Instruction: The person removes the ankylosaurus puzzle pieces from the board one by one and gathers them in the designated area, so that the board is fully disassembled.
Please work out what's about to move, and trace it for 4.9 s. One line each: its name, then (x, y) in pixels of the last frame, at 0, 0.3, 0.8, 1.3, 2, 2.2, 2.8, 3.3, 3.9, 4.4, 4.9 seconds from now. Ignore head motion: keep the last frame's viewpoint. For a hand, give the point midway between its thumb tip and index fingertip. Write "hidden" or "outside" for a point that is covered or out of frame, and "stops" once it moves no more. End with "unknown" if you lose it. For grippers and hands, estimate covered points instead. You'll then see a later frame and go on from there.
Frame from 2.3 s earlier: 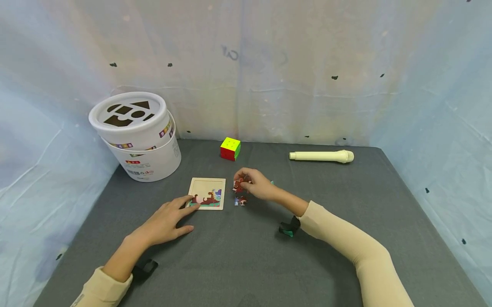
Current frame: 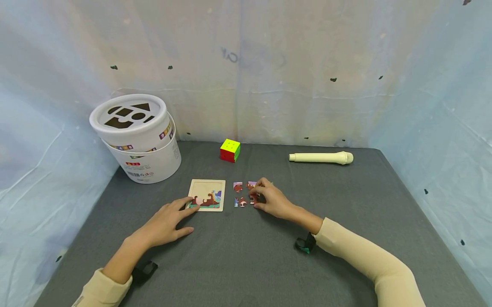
right hand: (248, 202) (248, 202) (249, 202) (248, 204) (238, 196) (224, 197) (211, 199) stops

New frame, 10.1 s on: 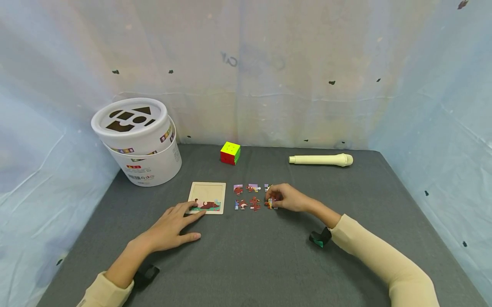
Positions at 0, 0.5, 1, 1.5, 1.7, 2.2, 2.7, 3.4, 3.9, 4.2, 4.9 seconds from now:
right hand: (265, 204) (265, 204) (265, 204) (265, 204) (265, 204) (266, 204) (265, 204) (211, 202) (191, 204) stops

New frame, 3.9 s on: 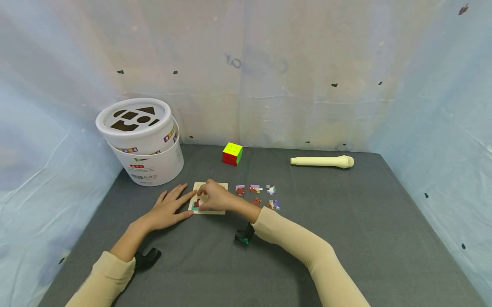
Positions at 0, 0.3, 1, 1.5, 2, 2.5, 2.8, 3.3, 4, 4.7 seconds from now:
green, brown and pink corner puzzle piece: (196, 206) (196, 206) (196, 205) (197, 205) (198, 204) (197, 204) (200, 204) (220, 206) (241, 217) (242, 219)
right hand: (194, 204) (193, 207) (192, 207) (194, 204) (193, 202) (193, 201) (194, 200) (215, 204) (236, 215) (237, 218)

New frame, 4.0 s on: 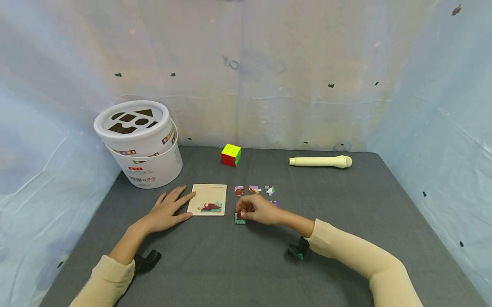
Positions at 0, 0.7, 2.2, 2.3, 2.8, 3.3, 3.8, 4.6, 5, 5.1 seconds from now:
right hand: (235, 216) (236, 219) (235, 226) (235, 225) (236, 227) (236, 226) (228, 214) (199, 208) stops

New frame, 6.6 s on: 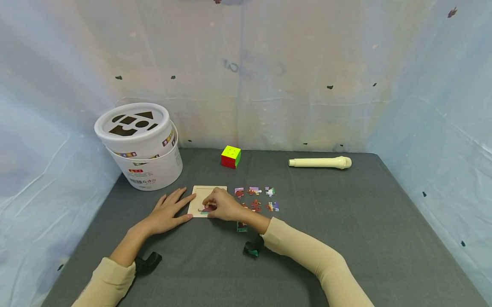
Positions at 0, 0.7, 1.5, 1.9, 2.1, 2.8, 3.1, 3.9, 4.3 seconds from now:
brown and pink puzzle piece with green edge: (206, 209) (205, 209) (207, 210) (217, 209) (228, 211) (258, 220) stops
right hand: (201, 212) (200, 208) (202, 206) (212, 206) (223, 209) (253, 218) (253, 221) (251, 226) (252, 225)

